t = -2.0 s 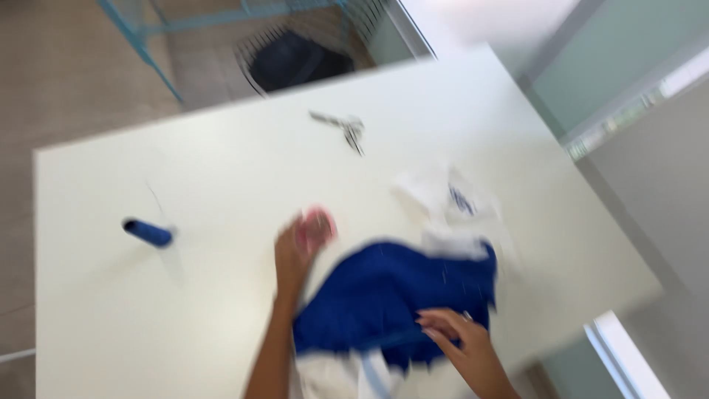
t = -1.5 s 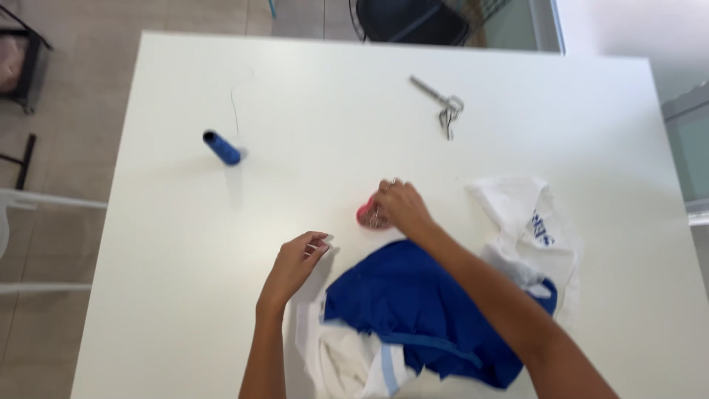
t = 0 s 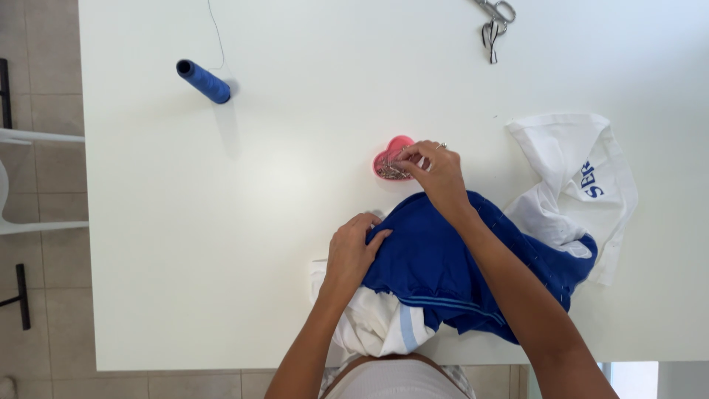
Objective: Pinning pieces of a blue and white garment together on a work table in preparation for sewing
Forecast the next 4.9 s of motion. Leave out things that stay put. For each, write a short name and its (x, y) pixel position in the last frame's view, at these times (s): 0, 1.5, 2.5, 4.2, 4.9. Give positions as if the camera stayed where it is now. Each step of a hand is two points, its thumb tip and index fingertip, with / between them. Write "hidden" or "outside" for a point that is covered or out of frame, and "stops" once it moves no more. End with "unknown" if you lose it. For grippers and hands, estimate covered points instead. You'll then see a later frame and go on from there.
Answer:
blue and white garment: (449, 266) (469, 266) (465, 271) (465, 294) (473, 294)
metal sewing pin: (395, 162) hidden hidden hidden (389, 297)
left hand: (388, 232)/(381, 228) (401, 227)/(388, 227) (398, 236)/(396, 230) (388, 291)/(388, 285) (387, 288)/(392, 280)
right hand: (395, 165)/(399, 161) (450, 295)/(449, 286) (448, 211)/(448, 203) outside/(395, 388) (393, 302)/(394, 298)

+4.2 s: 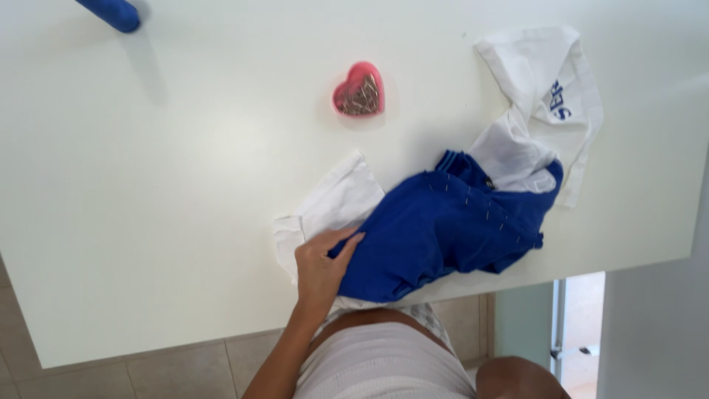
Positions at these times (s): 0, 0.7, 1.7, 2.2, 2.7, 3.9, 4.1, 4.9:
left hand: (362, 235)/(362, 229) (361, 232)/(365, 223) (356, 236)/(358, 223) (386, 227)/(366, 219) (378, 220)/(377, 218) (382, 225)/(377, 217) (383, 226)/(377, 217) (377, 217)/(378, 210)
right hand: (362, 353)/(381, 332) (368, 247)/(369, 243) (377, 229)/(381, 216) (383, 217)/(390, 208) (385, 213)/(380, 204) (386, 217)/(387, 211) (387, 217)/(391, 213) (358, 108)/(360, 97)

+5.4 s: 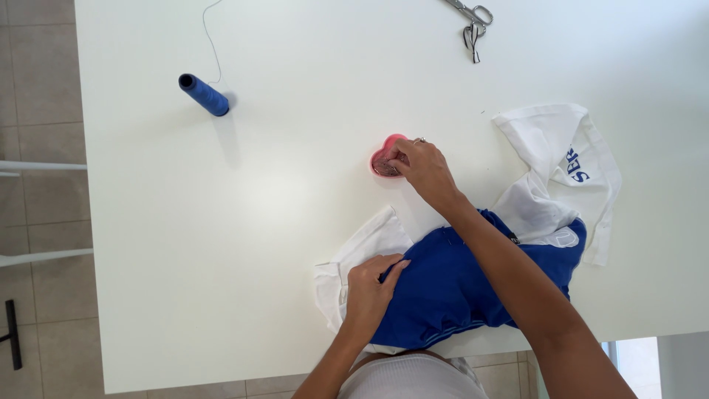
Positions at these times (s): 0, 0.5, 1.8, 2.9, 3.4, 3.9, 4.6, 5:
blue and white garment: (468, 277) (468, 278) (485, 274) (482, 278) (481, 279) (479, 271) (487, 271) (486, 270)
metal sewing pin: hidden (392, 160) (407, 274) (406, 276) hidden hidden hidden hidden
left hand: (407, 262)/(408, 255) (407, 264)/(408, 255) (405, 263)/(409, 257) (403, 268)/(398, 260) (419, 266)/(408, 252) (422, 280)/(426, 260) (432, 279)/(442, 269) (444, 285)/(450, 269)
right hand: (392, 162)/(392, 159) (396, 162)/(395, 159) (411, 279)/(424, 266) (410, 276)/(440, 283) (436, 240)/(442, 228) (471, 270)/(475, 264) (485, 281)/(494, 286) (484, 279)/(489, 285)

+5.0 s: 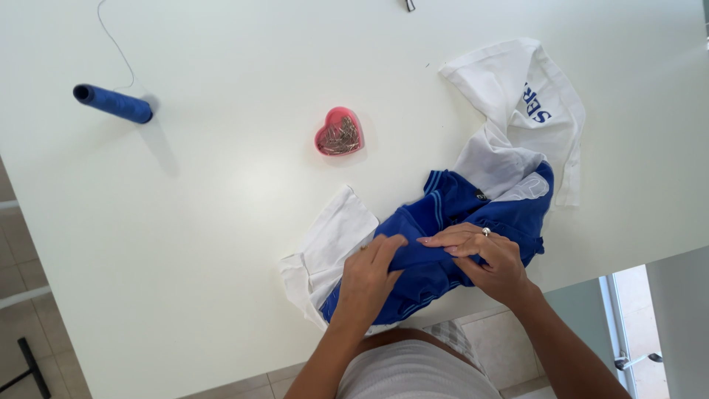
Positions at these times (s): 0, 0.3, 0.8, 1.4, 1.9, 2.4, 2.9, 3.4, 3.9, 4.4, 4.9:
blue and white garment: (441, 238) (442, 242) (435, 248) (427, 250) (427, 250) (426, 250) (427, 250) (430, 248) (432, 240) (436, 241) (439, 240)
metal sewing pin: hidden hidden hidden hidden (331, 137) (338, 133) (339, 136) (384, 149) (369, 235) (372, 240) (368, 246)
left hand: (406, 260)/(407, 243) (404, 259)/(414, 243) (382, 227)/(382, 222) (376, 224)/(376, 220) (374, 223)/(376, 218) (374, 225)/(375, 219) (375, 225)/(376, 219) (373, 223)/(372, 216) (368, 224)/(369, 218) (361, 232)/(367, 222) (365, 235)/(370, 225)
right hand: (437, 249)/(442, 255) (437, 238)/(440, 242) (396, 206)/(397, 202) (343, 143)/(340, 134) (339, 141)/(334, 131) (342, 137)/(336, 126) (343, 135)/(341, 131) (385, 153)/(385, 149) (375, 235)/(379, 234) (376, 243)/(379, 246) (370, 245)/(371, 246)

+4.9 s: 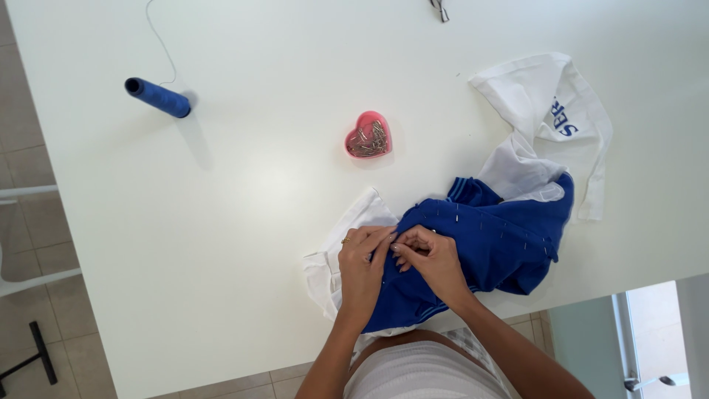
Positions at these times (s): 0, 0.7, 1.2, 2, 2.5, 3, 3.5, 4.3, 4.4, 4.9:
blue and white garment: (465, 244) (464, 246) (459, 250) (461, 249) (454, 252) (454, 255) (456, 253) (459, 258) (465, 252) (486, 247)
metal sewing pin: hidden hidden hidden hidden hidden hidden (367, 139) (410, 191) (407, 225) (424, 227)
left hand: (392, 234)/(396, 225) (393, 238)/(385, 229) (401, 246)/(391, 239) (438, 242)/(437, 225) (415, 219)/(412, 212) (413, 217)/(412, 209) (413, 217)/(412, 211) (410, 216)/(409, 207) (410, 216)/(409, 207) (417, 221)/(417, 213)
right hand: (393, 245)/(394, 246) (400, 244)/(408, 243) (427, 227)/(429, 219) (449, 235)/(446, 230) (415, 173)/(413, 168) (376, 148)/(372, 140) (371, 146)/(365, 139) (409, 196)/(409, 192) (416, 227)/(414, 219) (428, 235)/(428, 232)

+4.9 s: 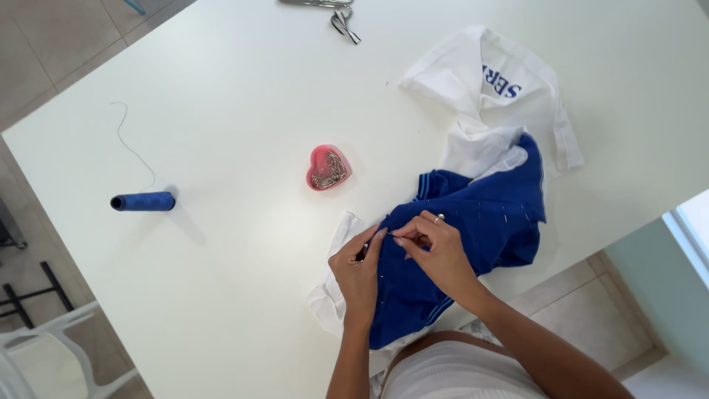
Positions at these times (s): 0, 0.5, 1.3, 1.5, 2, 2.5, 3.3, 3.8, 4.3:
blue and white garment: (454, 235) (458, 236) (459, 237) (458, 237) (454, 245) (432, 246) (419, 254) (417, 247) (437, 257)
left hand: (381, 232)/(380, 225) (386, 238)/(388, 232) (387, 239)/(384, 232) (388, 239)/(386, 232) (393, 243)/(397, 233) (382, 289)/(376, 284) (371, 310)/(367, 312) (343, 284)/(343, 286) (425, 321)/(409, 277)
right hand: (397, 242)/(396, 239) (394, 247)/(397, 244) (394, 249)/(397, 244) (395, 251)/(403, 242) (400, 250)/(401, 220) (419, 262)/(417, 262) (436, 230)/(433, 223) (403, 201)/(401, 184) (479, 278)/(484, 256)

